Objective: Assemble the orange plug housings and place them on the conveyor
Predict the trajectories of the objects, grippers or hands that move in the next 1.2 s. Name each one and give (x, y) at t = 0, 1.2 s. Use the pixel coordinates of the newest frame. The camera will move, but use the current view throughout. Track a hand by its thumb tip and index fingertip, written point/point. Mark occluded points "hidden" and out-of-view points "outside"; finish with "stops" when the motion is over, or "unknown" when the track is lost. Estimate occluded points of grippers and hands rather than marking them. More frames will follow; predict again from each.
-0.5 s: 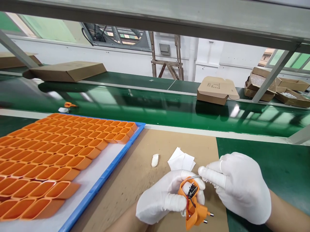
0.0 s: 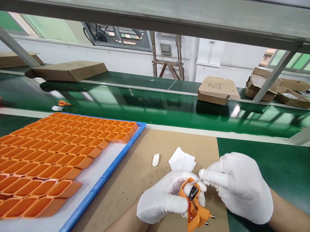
orange plug housing shell: (189, 191) (193, 183)
white circuit module with wired orange pronged cap: (197, 206) (201, 192)
metal tweezers: (199, 180) (204, 172)
left hand: (189, 214)/(198, 202) (205, 195)/(206, 177)
right hand: (215, 175)/(204, 181) (220, 169)/(213, 178)

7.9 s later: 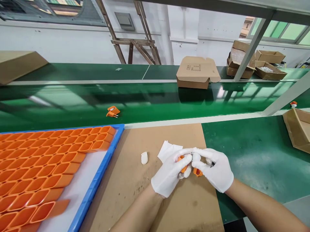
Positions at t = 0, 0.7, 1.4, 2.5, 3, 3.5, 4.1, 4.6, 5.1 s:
orange plug housing shell: (183, 164) (183, 165) (180, 161) (181, 160) (180, 154) (180, 155) (181, 159) (183, 160) (185, 159)
white circuit module with wired orange pronged cap: (197, 164) (195, 167) (192, 164) (197, 156) (204, 148) (200, 156) (190, 162) (191, 162) (193, 160)
metal tweezers: (211, 164) (209, 160) (212, 163) (208, 161) (214, 154) (217, 166) (211, 180) (211, 182) (207, 185)
left hand: (193, 153)/(195, 160) (189, 150)/(191, 162) (193, 159)/(192, 157) (193, 158)/(190, 156) (191, 160)/(179, 145) (177, 144)/(188, 146) (182, 153)/(189, 151) (185, 157)/(190, 153) (188, 155)/(193, 152)
right hand: (195, 162)/(190, 153) (192, 160)/(191, 151) (196, 158)/(193, 150) (195, 161)/(190, 147) (203, 152)/(199, 141) (199, 159)/(197, 151) (197, 163)/(191, 155) (197, 162)/(191, 164) unknown

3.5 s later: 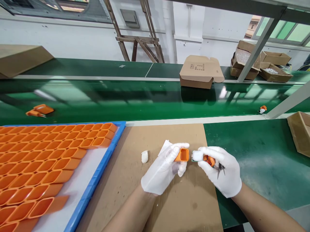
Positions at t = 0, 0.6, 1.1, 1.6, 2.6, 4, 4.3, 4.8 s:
orange plug housing shell: (182, 155) (183, 161) (185, 161) (187, 160) (185, 160) (188, 159) (188, 163) (188, 163)
white circuit module with wired orange pronged cap: (202, 157) (192, 164) (193, 164) (195, 162) (198, 158) (198, 156) (198, 159) (197, 159)
metal tweezers: (219, 169) (214, 183) (213, 186) (209, 188) (201, 192) (215, 172) (205, 178) (210, 181)
left hand: (179, 144)/(190, 147) (184, 154)/(191, 152) (187, 158)/(192, 155) (190, 156)/(194, 153) (191, 159)/(193, 152) (194, 165)/(194, 149) (193, 163)/(193, 149) (191, 163)/(192, 150)
right hand: (201, 161)/(199, 153) (199, 165)/(194, 156) (198, 164)/(193, 165) unknown

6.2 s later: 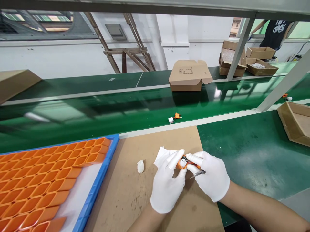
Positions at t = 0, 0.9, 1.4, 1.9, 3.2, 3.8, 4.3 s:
orange plug housing shell: (182, 165) (183, 168) (182, 167) (181, 166) (186, 171) (187, 180) (185, 181)
white circuit module with wired orange pronged cap: (187, 163) (187, 164) (186, 164) (185, 164) (196, 178) (194, 174) hidden
metal tweezers: (199, 173) (194, 188) (195, 183) (201, 181) (204, 164) (204, 170) (203, 171)
left hand: (179, 165)/(183, 152) (184, 168)/(186, 155) (179, 169)/(185, 155) (181, 169)/(185, 154) (187, 170)/(184, 162) (187, 179)/(183, 172) (188, 179)/(181, 173)
right hand: (193, 162)/(186, 158) (197, 173)/(187, 160) (192, 171)/(182, 160) (191, 166)/(184, 163) (188, 167)/(187, 173) (188, 175)/(189, 181) (188, 177)/(188, 183)

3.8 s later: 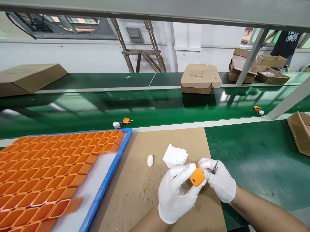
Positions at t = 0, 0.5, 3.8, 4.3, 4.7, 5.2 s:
orange plug housing shell: (197, 177) (195, 178) (196, 168) (193, 175) (195, 175) (188, 160)
white circuit module with wired orange pronged cap: (203, 171) hidden (203, 163) (205, 166) (205, 165) (214, 149)
metal tweezers: (214, 169) (213, 170) (212, 162) (217, 170) (219, 165) (225, 154)
left hand: (196, 176)/(195, 168) (197, 176)/(193, 169) (208, 154)/(209, 156) (199, 156)/(201, 171) (203, 158)/(201, 176) (194, 163)/(197, 151)
right hand: (199, 172)/(198, 178) (199, 174)/(197, 180) (195, 163)/(202, 161) (200, 175)/(198, 152) (207, 167)/(200, 158) (215, 151)/(213, 139)

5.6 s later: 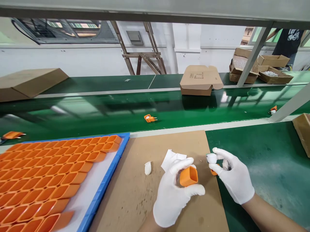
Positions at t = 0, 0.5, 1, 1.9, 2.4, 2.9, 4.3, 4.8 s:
orange plug housing shell: (188, 177) (188, 173) (187, 170) (199, 174) (199, 174) (201, 172) (202, 170) (202, 179)
white circuit module with wired orange pronged cap: (212, 162) (209, 166) (210, 168) (212, 173) (210, 173) (213, 173) (214, 167) (207, 198)
metal tweezers: (227, 166) (221, 172) (228, 178) (233, 185) (228, 190) (216, 196) (224, 191) (220, 198)
left hand: (203, 183)/(192, 162) (194, 176)/(190, 163) (195, 177)/(188, 161) (203, 181)/(202, 166) (205, 180)/(204, 165) (206, 175)/(204, 164) (209, 179)/(202, 163) (208, 179)/(198, 168)
right hand: (214, 164)/(213, 151) (209, 170)/(201, 158) (215, 169)/(209, 157) (216, 173)/(214, 162) (213, 171)/(205, 170) (211, 165)/(206, 176) (207, 176)/(203, 167) (203, 171)/(207, 183)

